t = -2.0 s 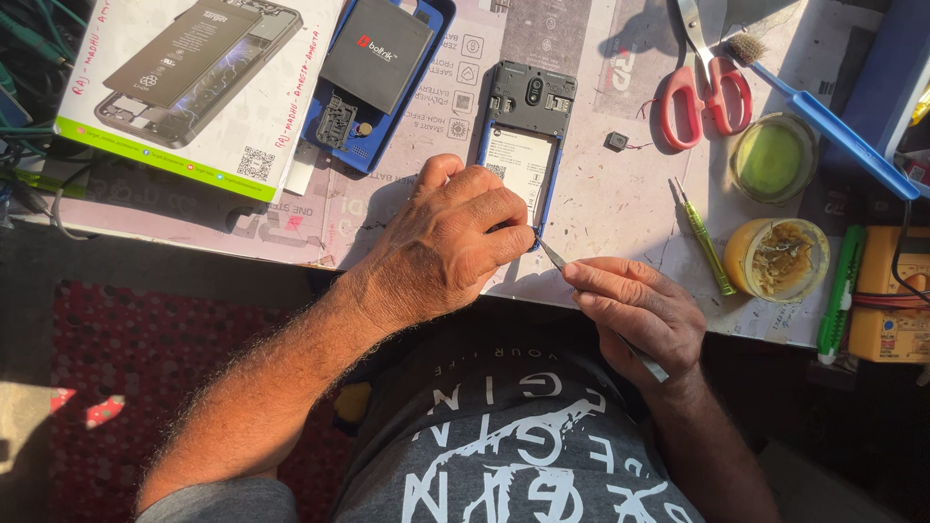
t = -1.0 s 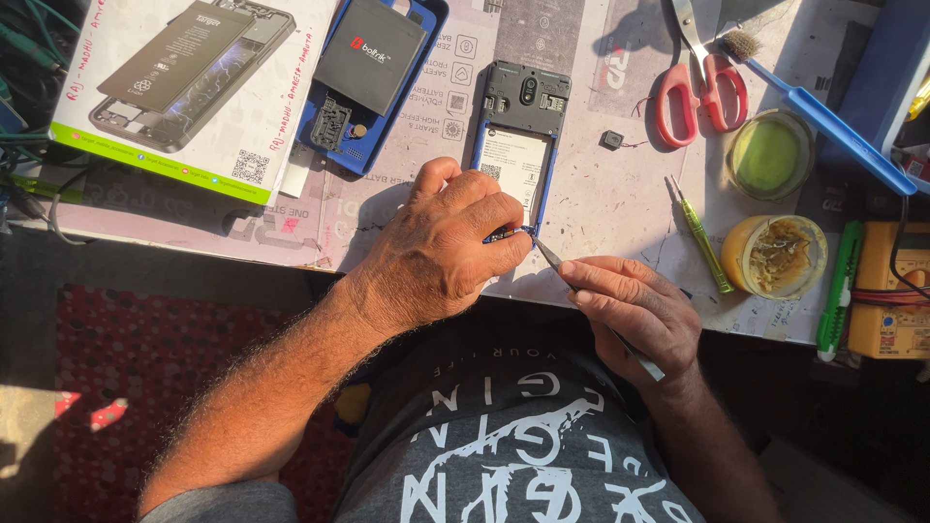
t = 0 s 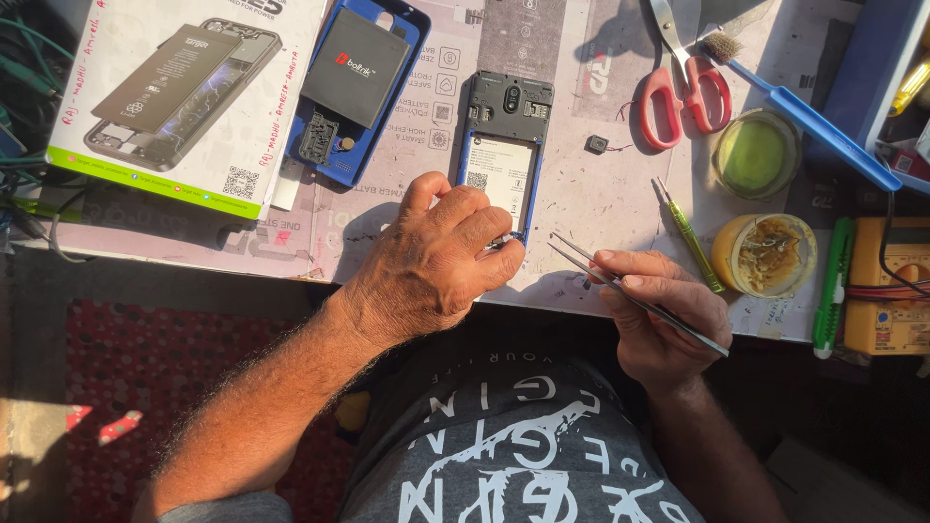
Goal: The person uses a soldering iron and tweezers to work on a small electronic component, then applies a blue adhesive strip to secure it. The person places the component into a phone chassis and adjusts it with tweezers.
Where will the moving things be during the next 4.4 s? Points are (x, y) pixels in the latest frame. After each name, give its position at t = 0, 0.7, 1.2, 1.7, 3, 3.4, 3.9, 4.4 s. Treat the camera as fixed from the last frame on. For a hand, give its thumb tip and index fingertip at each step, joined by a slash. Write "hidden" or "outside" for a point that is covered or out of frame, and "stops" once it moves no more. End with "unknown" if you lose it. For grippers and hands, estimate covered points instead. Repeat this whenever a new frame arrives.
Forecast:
metal tweezers: (639, 296) (603, 290) (604, 292) (602, 291) (604, 292) (607, 288) stops
right hand: (608, 290)/(627, 280) (571, 277)/(588, 271) (571, 282)/(585, 277) (569, 282)/(583, 282) (570, 283)/(586, 282) (574, 278)/(590, 278) stops

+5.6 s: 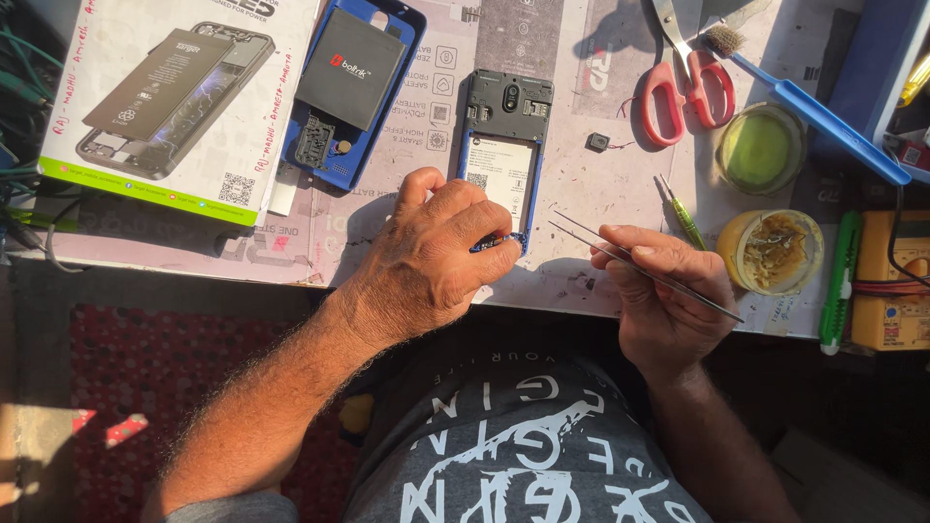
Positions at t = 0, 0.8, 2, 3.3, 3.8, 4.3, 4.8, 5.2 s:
metal tweezers: (645, 267) (615, 296) (645, 278) (635, 225) stops
left hand: (496, 260)/(508, 256) (499, 256)/(509, 253) (493, 260)/(508, 254) (452, 262)/(458, 217) (460, 257)/(464, 233) (466, 245)/(462, 236) stops
right hand: (619, 265)/(645, 255) (580, 286)/(601, 279) (613, 282)/(638, 265) (514, 284)/(502, 259) (507, 278)/(503, 241) (509, 273)/(506, 238) (514, 268)/(517, 237) (513, 267)/(516, 237)

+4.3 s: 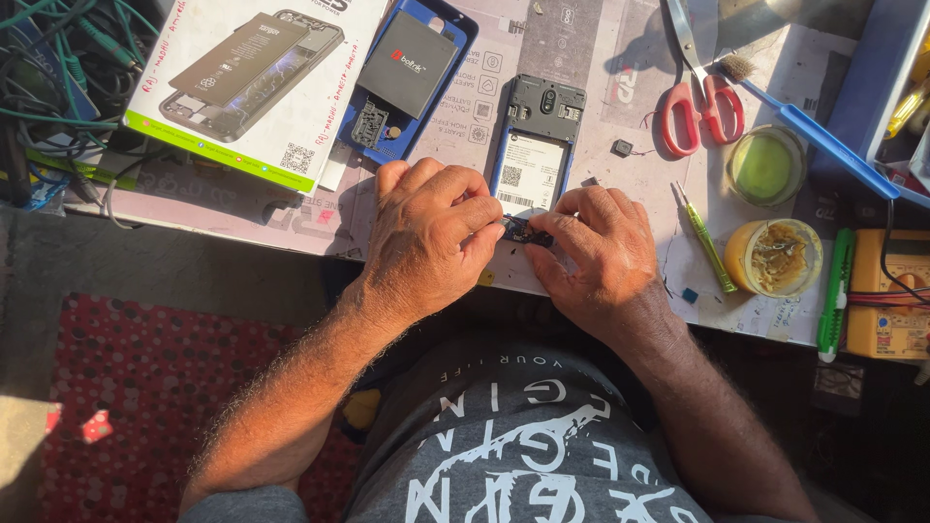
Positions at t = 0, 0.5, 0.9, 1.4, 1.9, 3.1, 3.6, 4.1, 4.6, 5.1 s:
left hand: (498, 228)/(496, 219) (496, 228)/(495, 221) (499, 225)/(496, 222) (499, 227)/(495, 222) (494, 222)/(490, 222) (509, 191)/(488, 145) (529, 188)/(488, 131) (503, 171)/(497, 160) (513, 150)/(512, 153) (534, 180)/(518, 149)
right hand: (534, 259)/(536, 222) (539, 253)/(547, 220) (539, 253)/(546, 220) (536, 253)/(546, 220) (533, 251)/(542, 218) (575, 242)/(589, 202) (570, 246)/(580, 212) (575, 255)/(590, 225) (570, 261)/(582, 229) (575, 270)/(582, 238)

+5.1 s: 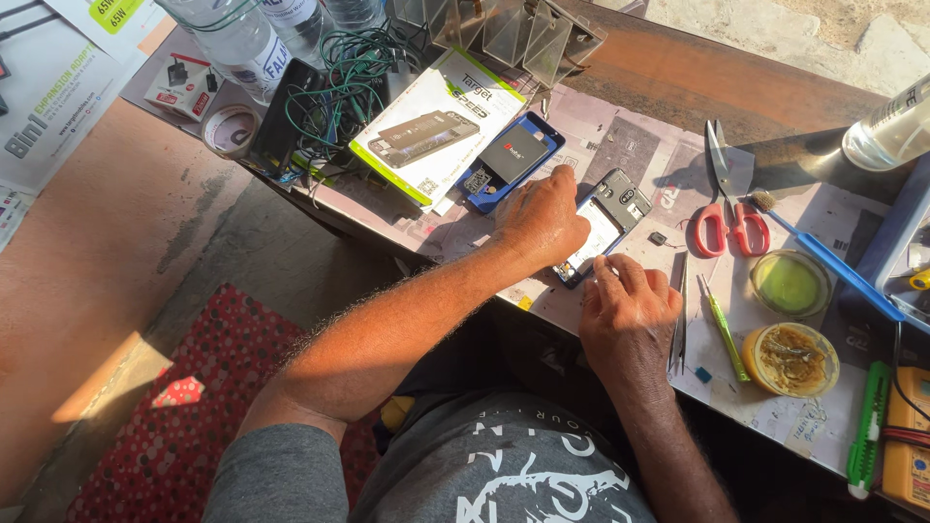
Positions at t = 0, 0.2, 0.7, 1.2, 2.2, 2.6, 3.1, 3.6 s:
open blue smartphone chassis: (599, 227) (589, 233) (576, 216) (574, 213) (590, 224) (590, 221) stops
left hand: (570, 220)/(564, 200) (568, 235)/(563, 222) (555, 224)/(552, 202) (553, 220)/(546, 193) (567, 235)/(557, 200) (566, 251)/(563, 184) stops

